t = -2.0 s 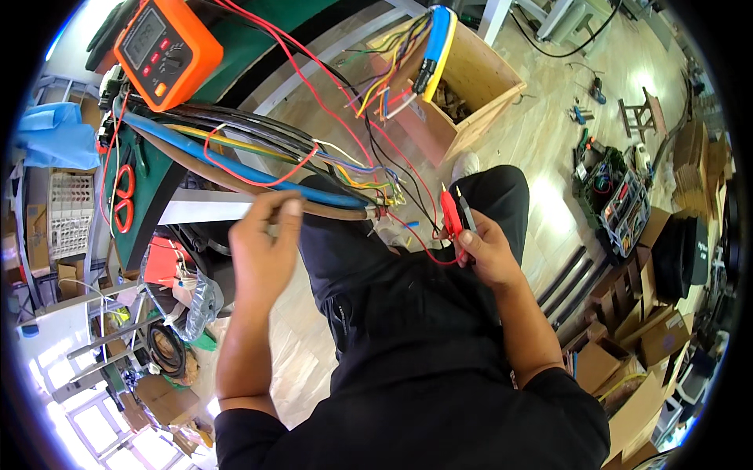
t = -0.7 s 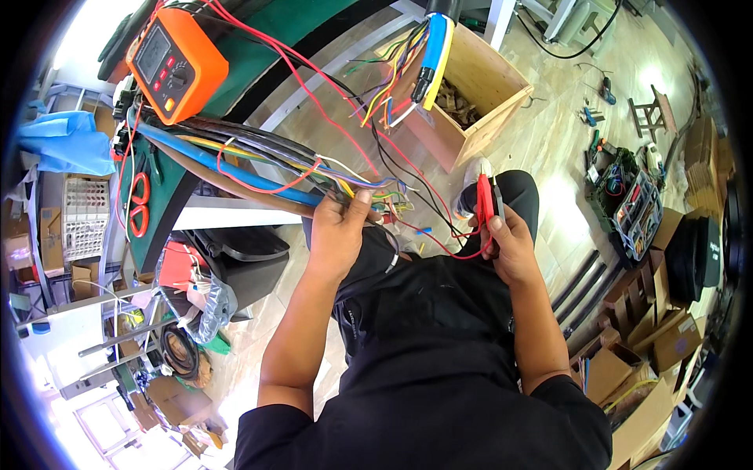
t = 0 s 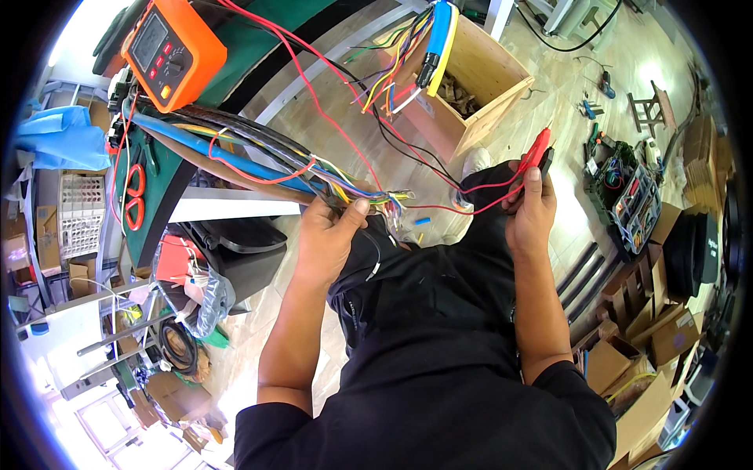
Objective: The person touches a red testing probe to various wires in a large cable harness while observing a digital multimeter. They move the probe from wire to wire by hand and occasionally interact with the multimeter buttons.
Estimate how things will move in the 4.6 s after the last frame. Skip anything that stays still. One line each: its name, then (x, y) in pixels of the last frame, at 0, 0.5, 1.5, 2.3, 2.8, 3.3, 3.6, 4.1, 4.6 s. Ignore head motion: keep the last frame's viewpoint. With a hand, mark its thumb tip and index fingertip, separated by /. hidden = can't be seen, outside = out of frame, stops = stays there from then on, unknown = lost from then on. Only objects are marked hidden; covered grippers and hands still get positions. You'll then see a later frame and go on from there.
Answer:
red test probe: (534, 154) (517, 162) (502, 170) (483, 175) (483, 176) (485, 176) (484, 177) (491, 179) (480, 191)
black test probe: (546, 162) (530, 167) (515, 176) (497, 180) (495, 180) (498, 179) (497, 181) (506, 183) (498, 193)
white wire with yellow tip: hidden hidden hidden hidden hidden hidden (400, 195) (456, 179) (443, 163)
left hand: (364, 202)/(363, 188) (350, 209)/(354, 194) (365, 201)/(358, 197) (352, 198)/(354, 199) (351, 201)/(321, 187) (347, 194)/(351, 169) (376, 203)/(374, 197) (449, 193)/(452, 175) (435, 183)/(444, 163)
right hand: (532, 168)/(518, 165) (523, 172)/(506, 170) (505, 183)/(492, 183) (490, 191)/(475, 190) (489, 191)/(474, 189) (492, 190)/(476, 190) (490, 192)/(475, 192) (500, 196)/(483, 196) (491, 213)/(473, 202)

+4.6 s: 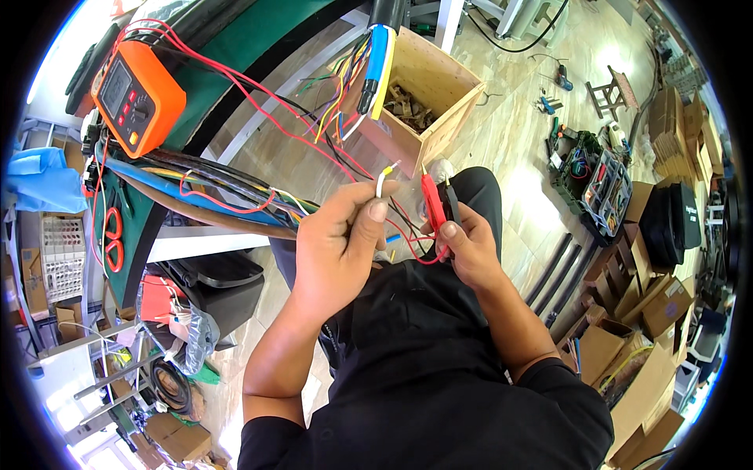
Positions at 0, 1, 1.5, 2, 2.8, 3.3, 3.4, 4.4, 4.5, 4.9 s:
red test probe: (433, 203) (408, 219) (410, 222) (422, 220) (423, 216) (413, 218) (408, 215) (372, 183) stops
black test probe: (451, 203) (432, 220) (431, 224) (442, 220) (443, 217) (431, 215) (429, 215) (386, 171) stops
white wire with yellow tip: (380, 186) (373, 208) (378, 228) (378, 228) (378, 228) (380, 232) (379, 230) (369, 217) stops
left hand: (380, 204)/(388, 183) (372, 227)/(374, 203) (355, 180)/(354, 165) (338, 124)/(334, 113) (316, 119)/(308, 115) (348, 114)/(356, 104) (348, 115)/(358, 105) (356, 122)/(355, 108) stops
right hand: (445, 223)/(429, 215) (420, 248)/(414, 226) (418, 250)/(411, 227) (434, 246)/(424, 229) (435, 243)/(423, 225) (425, 243)/(416, 228) (420, 239)/(415, 224) (398, 175)/(399, 199) (399, 174)/(400, 201) (395, 169)/(397, 201)

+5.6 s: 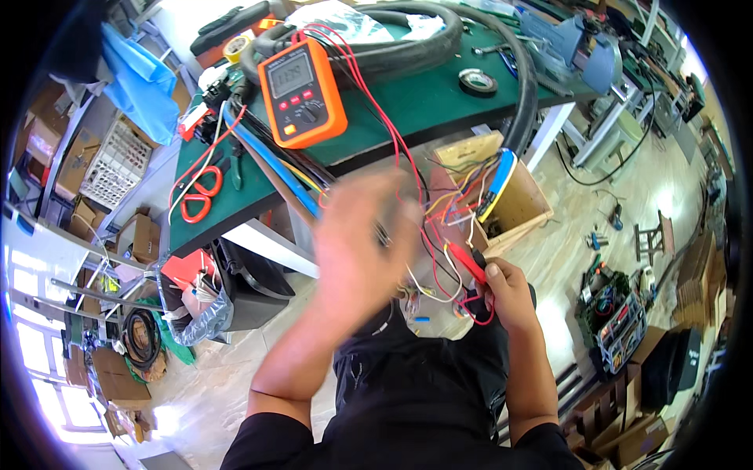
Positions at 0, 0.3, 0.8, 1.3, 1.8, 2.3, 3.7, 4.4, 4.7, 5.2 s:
left hand: (406, 207)/(389, 173) (280, 133)/(248, 126) (347, 127)/(263, 97) (289, 130)/(279, 114) (298, 130)/(282, 114) (292, 131)/(279, 117) (294, 132)/(282, 123) stops

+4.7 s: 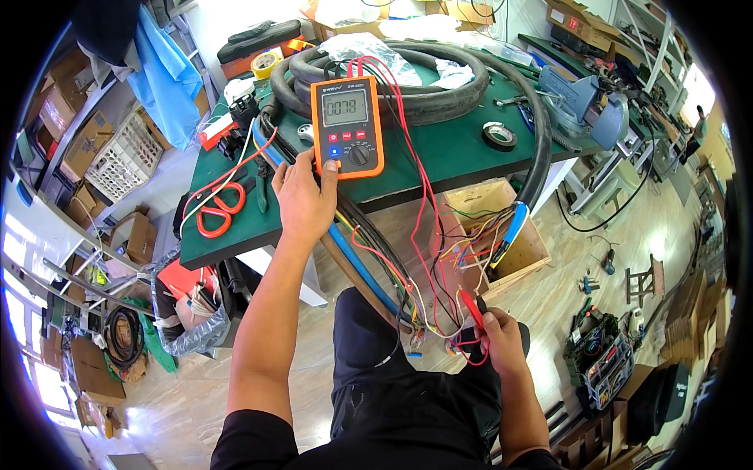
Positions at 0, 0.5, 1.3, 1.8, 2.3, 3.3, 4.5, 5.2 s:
left hand: (332, 163)/(318, 152) (327, 162)/(318, 153) (325, 162)/(318, 151) (326, 162)/(318, 150) (325, 162)/(318, 151) (321, 163)/(312, 152) (343, 173)/(318, 152) (443, 298)/(445, 278)

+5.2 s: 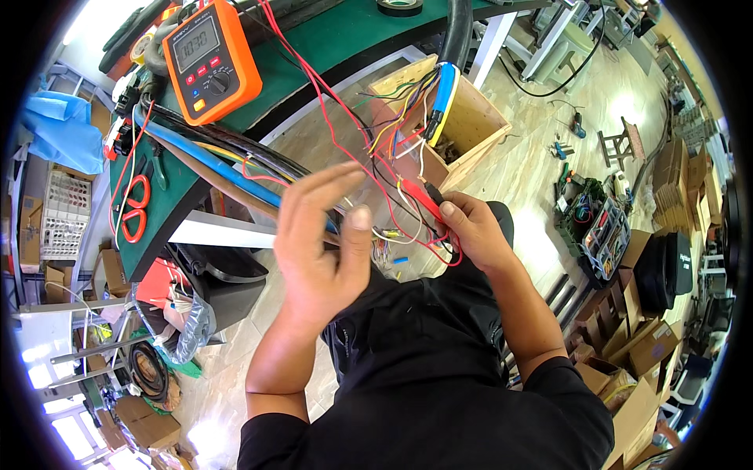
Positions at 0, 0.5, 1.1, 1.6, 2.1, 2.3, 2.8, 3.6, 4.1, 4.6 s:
orange digital multimeter: (211, 63) (211, 63) (211, 59) (221, 49) (225, 54) stops
white wire with yellow tip: (398, 241) (398, 241) (398, 241) (398, 241) (398, 241) (398, 241) (403, 182) stops
left hand: (358, 206)/(351, 179) (269, 143)/(210, 112) (263, 87)/(174, 73) (266, 83)/(170, 71) (398, 231)/(393, 200) (422, 233)/(401, 198) (411, 182)/(408, 183) stops
right hand: (442, 204)/(430, 211) (445, 203)/(434, 212) (439, 218)/(433, 210) (434, 217)/(432, 215) (428, 218)/(423, 215) (428, 214)/(421, 211) (436, 204)/(425, 209) (439, 185)/(428, 194) (430, 176)/(423, 182) (430, 177)/(424, 184)

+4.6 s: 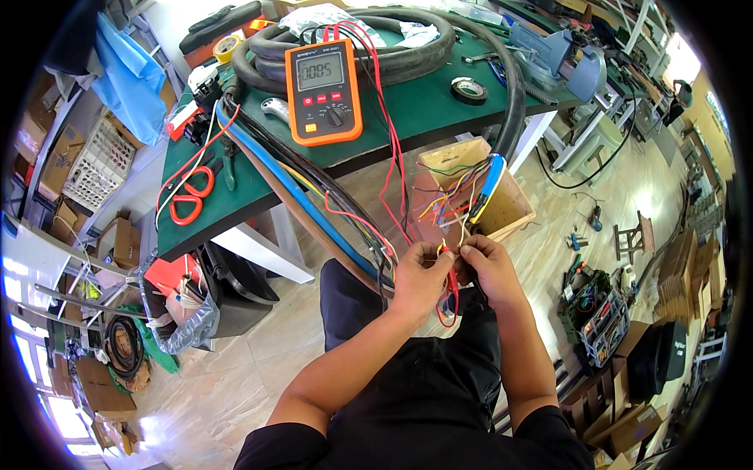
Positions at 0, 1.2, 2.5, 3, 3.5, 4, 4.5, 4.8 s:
white wire with yellow tip: (440, 249) (442, 249) (446, 274) (450, 274) (437, 295) (310, 213) (320, 263) (327, 284)
short white wire: (461, 226) (466, 224) (449, 212) stops
left hand: (449, 252)/(444, 253) (451, 251)/(446, 251) (444, 237)/(439, 237) (449, 243)/(443, 245) (437, 276)/(434, 279) (248, 170)/(255, 173) (295, 195)/(294, 195) (308, 228)/(311, 218)
right hand: (464, 248)/(458, 252) (465, 250)/(457, 253) (467, 261)/(461, 261) (460, 285)/(450, 274) (462, 305)/(455, 293) (457, 305)/(449, 290) (452, 307)/(445, 294) (452, 307)/(444, 295)

